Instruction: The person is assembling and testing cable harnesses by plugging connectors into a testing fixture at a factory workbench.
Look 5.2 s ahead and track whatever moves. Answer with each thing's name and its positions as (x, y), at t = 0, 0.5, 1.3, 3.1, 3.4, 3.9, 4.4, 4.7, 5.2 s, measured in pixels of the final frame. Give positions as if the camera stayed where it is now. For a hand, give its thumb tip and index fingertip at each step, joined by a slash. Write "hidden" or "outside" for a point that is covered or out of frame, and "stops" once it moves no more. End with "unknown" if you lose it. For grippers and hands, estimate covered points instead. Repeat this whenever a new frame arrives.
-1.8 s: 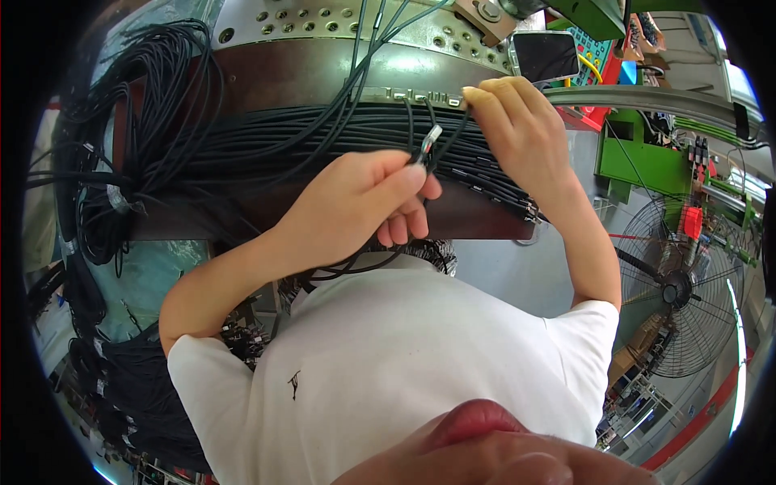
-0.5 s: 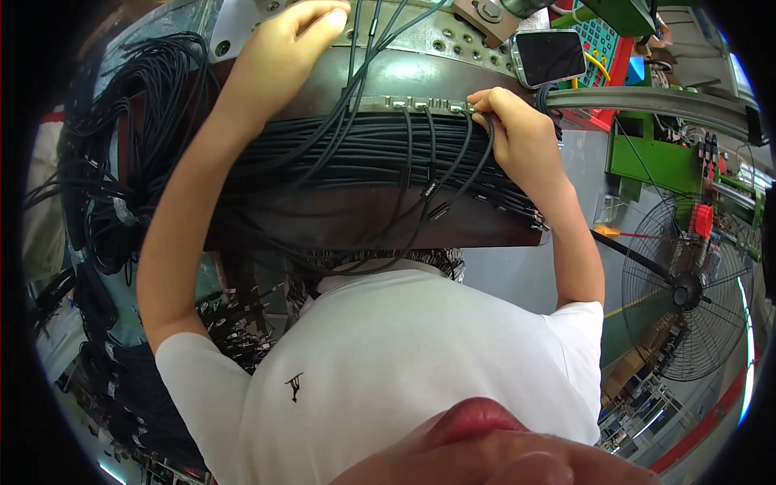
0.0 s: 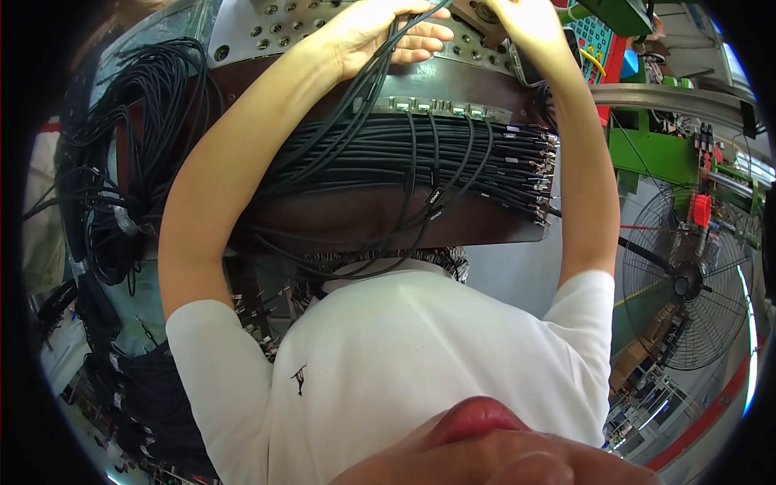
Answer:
metal connector fixture bar: (436, 108) (436, 108) (436, 108) outside outside outside outside stops
metal connector fixture bar: hidden hidden (369, 46) (392, 50) stops
bunch of four black cables: (373, 67) (413, 94) (74, 129) hidden hidden hidden hidden hidden hidden
bunch of four black cables: (434, 200) (434, 200) (434, 200) (370, 84) (379, 78) (376, 83) (375, 81) (369, 88) (384, 89)
black plastic molding runner: hidden hidden (360, 56) (390, 60) stops
left hand: (421, 3)/(436, 18) (430, 24)/(454, 52) unknown
right hand: outside outside (394, 60)/(397, 52) outside outside outside outside outside outside

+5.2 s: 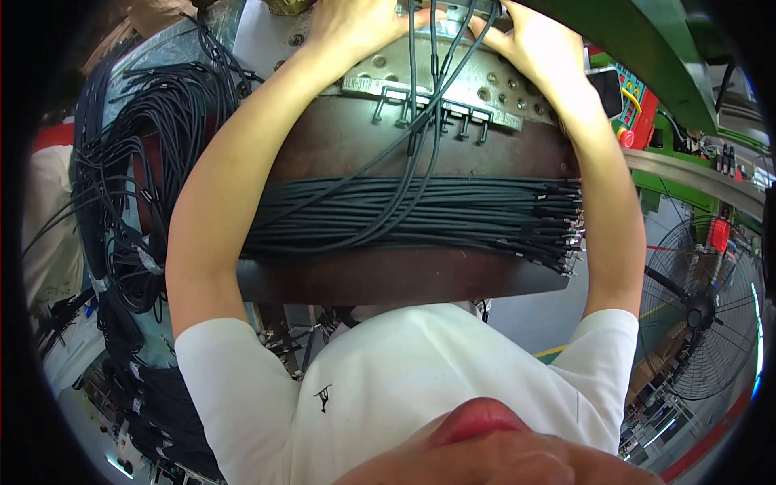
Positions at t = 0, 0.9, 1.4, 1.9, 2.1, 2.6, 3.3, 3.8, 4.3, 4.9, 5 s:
metal connector fixture bar: (443, 24) (427, 28) (427, 28) (427, 28) (427, 28) (427, 28) hidden hidden hidden hidden hidden
metal connector fixture bar: (433, 101) (433, 101) (433, 101) (433, 101) (433, 101) (433, 101) (433, 101) (427, 110) (466, 127) (473, 154) (473, 154)
bunch of four black cables: (418, 131) (412, 139) (412, 139) (412, 139) (412, 139) (412, 139) (412, 139) (361, 149) (364, 138) stops
black plastic molding runner: (430, 115) (430, 115) (430, 115) (430, 115) (430, 115) (430, 115) (430, 115) (431, 119) (462, 104) hidden hidden
left hand: (418, 3)/outside (367, 347)/(380, 317) (295, 276)/(295, 262) (299, 271)/(298, 262) (291, 275)/(288, 263) (294, 266)/(287, 256) (352, 316)/(347, 293) (401, 240)/(385, 161) (270, 198)/(271, 174) (572, 266)/(542, 268) (596, 257)/(572, 274)
right hand: (479, 23)/outside (572, 150)/(567, 128) (539, 109)/(519, 69) (554, 82)/(541, 49) (611, 249)/(620, 235) (503, 261)/(504, 255) (510, 308)/(511, 296) (440, 128)/(456, 81) (488, 110)/(502, 97) (489, 303)/(496, 287) (493, 294)/(495, 281)

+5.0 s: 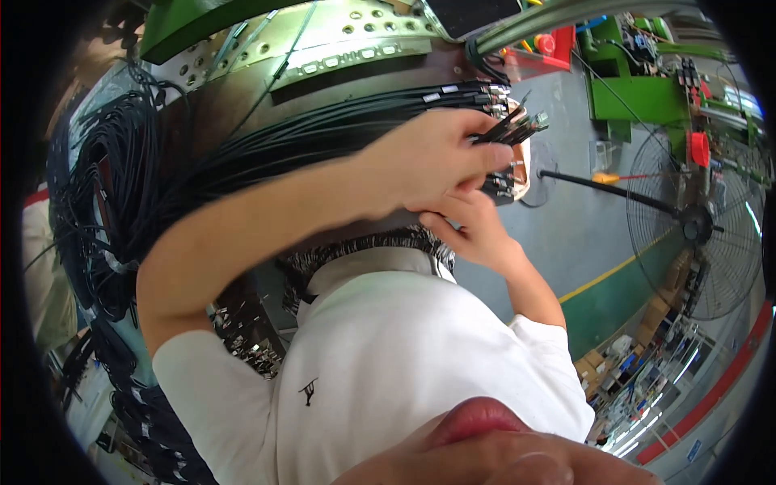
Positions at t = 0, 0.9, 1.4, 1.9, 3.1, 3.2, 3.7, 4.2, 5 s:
metal connector fixture bar: (352, 59) (352, 59) (352, 59) (330, 90) (310, 96) (310, 96) (323, 93) (329, 88) (314, 98)
bunch of four black cables: (249, 67) (249, 67) (249, 67) (249, 67) (249, 67) (249, 67) (249, 67) (249, 67) (328, 44)
bunch of four black cables: (485, 139) (321, 144) (315, 150) (291, 187) (333, 176) (334, 164) (365, 168) (385, 143) (362, 177)
left hand: (514, 140)/(495, 169) (345, 136)/(331, 119) (330, 133)/(320, 105) (286, 148)/(310, 152) (344, 137)/(374, 166) (348, 166)/(377, 198) (362, 147)/(378, 184) (375, 173)/(365, 178) outside/(369, 18)
right hand: (427, 223)/(423, 206) (361, 106)/(349, 117) (351, 131)/(357, 127) (353, 86)/(348, 77) (361, 98)/(343, 83) (392, 79)/(375, 63) (404, 90)/(375, 77) (403, 85)/(404, 75) outside

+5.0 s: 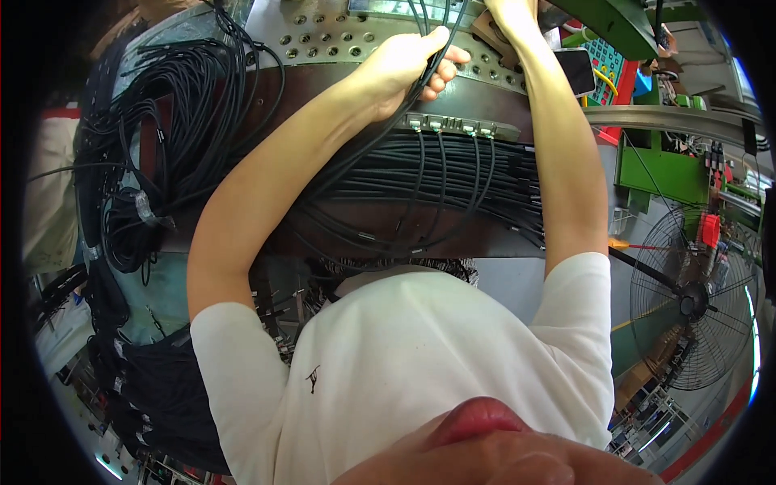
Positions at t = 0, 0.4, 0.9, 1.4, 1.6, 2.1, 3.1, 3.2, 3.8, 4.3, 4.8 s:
metal connector fixture bar: (406, 7) (389, 29) (366, 61) (379, 66) stops
metal connector fixture bar: (446, 125) (446, 125) (446, 125) (418, 125) (395, 38) (402, 25) (409, 13) stops
bunch of four black cables: (424, 75) (395, 97) (150, 76) hidden hidden hidden hidden hidden hidden hidden hidden
bunch of four black cables: (443, 200) (443, 200) (443, 200) (424, 196) (433, 163) (380, 73) (391, 104) (393, 103) (383, 100) stops
left hand: (442, 30)/(461, 59) (401, 58)/(405, 94) (95, 81)/(104, 87) (410, 176)/(406, 182) (444, 125)/(454, 157) outside/(414, 24) outside outside (354, 14)/outside (277, 252)/(273, 238) (283, 238)/(277, 225)
right hand: outside (455, 3)/outside (421, 73)/(431, 59) (441, 128)/(437, 114) (450, 53)/(443, 40) outside (442, 8)/outside (447, 7)/(465, 1) (491, 33)/(495, 15) (500, 246)/(507, 231) (504, 229)/(509, 215)

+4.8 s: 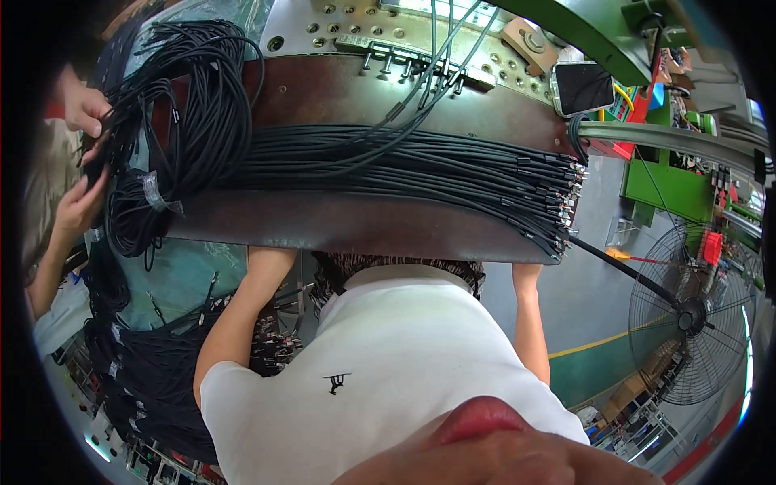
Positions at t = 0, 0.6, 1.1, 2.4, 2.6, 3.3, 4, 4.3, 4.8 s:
metal connector fixture bar: (415, 58) (415, 58) (426, 64) (474, 127) (474, 127) (474, 127) (461, 132) stops
bunch of four black cables: (418, 95) (418, 95) (388, 96) (419, 103) stops
bunch of four black cables: hidden hidden hidden hidden (544, 178) (451, 188) (422, 187) (413, 195) (436, 195)
left hand: (295, 225)/(289, 212) (348, 290)/(353, 270) (421, 143)/(392, 85) (376, 176)/(359, 158) (549, 202)/(528, 185) (464, 163)/(481, 179) (416, 146)/(439, 169) (401, 141)/(427, 151) (425, 146)/(450, 170)
right hand: (516, 236)/(523, 223) (605, 217)/(612, 204) (438, 90)/(459, 64) (534, 233)/(530, 219) (531, 236)/(530, 220) (510, 146)/(510, 125) (449, 134)/(446, 124) (486, 130)/(484, 118) (465, 134)/(474, 130)

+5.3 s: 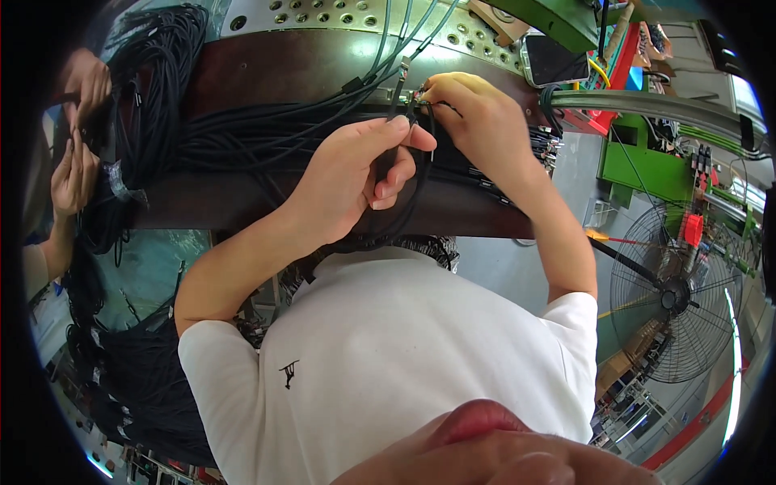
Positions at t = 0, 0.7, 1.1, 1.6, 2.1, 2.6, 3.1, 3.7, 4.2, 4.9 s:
metal connector fixture bar: (424, 99) (421, 102) (441, 104) (443, 105) (427, 106) (427, 106) (427, 106) (427, 106) (429, 107) hidden
metal connector fixture bar: hidden hidden hidden hidden outside outside (441, 16) (427, 44) stops
bunch of four black cables: (376, 75) (376, 75) (376, 75) (376, 75) (393, 47) (395, 42) (250, 106) (275, 25) stops
bunch of four black cables: (406, 164) (425, 170) (440, 182) (443, 176) (426, 178) (426, 178) (426, 178) (426, 178) (430, 185) (394, 22)
black plastic molding runner: hidden hidden hidden hidden hidden hidden (441, 22) (423, 55) stops
left hand: (402, 115)/(425, 146) (439, 143)/(450, 194) (423, 148)/(415, 98) (423, 106)/(437, 77) outside/(440, 22) outside/(455, 14) (227, 125)/(218, 190) (221, 40)/(226, 25) (365, 113)/(364, 86) outside
right hand: (439, 102)/(440, 96) (459, 114)/(461, 103) (480, 116)/(481, 108) (481, 115)/(480, 108) outside outside (454, 36)/(455, 32) (509, 38)/(520, 38) (556, 174)/(566, 158) outside

